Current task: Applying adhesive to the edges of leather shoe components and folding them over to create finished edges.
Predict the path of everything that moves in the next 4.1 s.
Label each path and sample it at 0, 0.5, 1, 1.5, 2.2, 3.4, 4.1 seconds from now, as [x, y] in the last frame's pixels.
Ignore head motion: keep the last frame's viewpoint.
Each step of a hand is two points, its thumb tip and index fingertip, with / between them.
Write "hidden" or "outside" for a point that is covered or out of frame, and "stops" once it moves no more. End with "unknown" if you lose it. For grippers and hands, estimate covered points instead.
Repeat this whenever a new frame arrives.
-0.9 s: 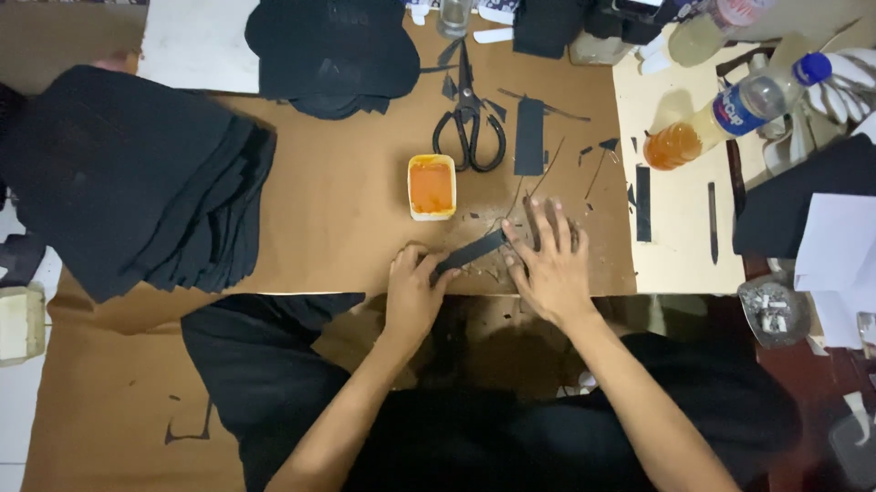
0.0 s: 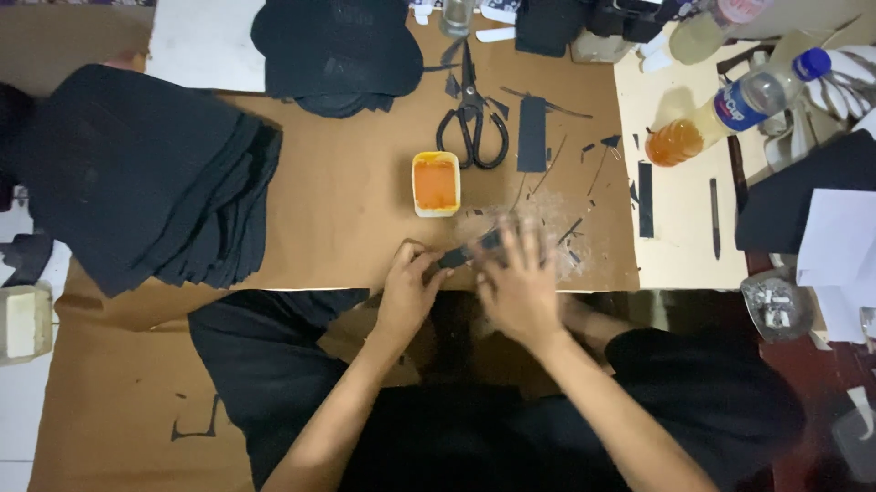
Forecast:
left hand: [453, 267]/[441, 253] [453, 264]/[443, 252] [452, 263]/[440, 253] [445, 260]/[437, 253] [386, 242]/[390, 242] stops
right hand: [481, 277]/[470, 240] [498, 269]/[489, 235] [484, 237]/[498, 222] [425, 203]/[442, 193] [493, 253]/[487, 227] [466, 293]/[455, 260] [438, 296]/[435, 259]

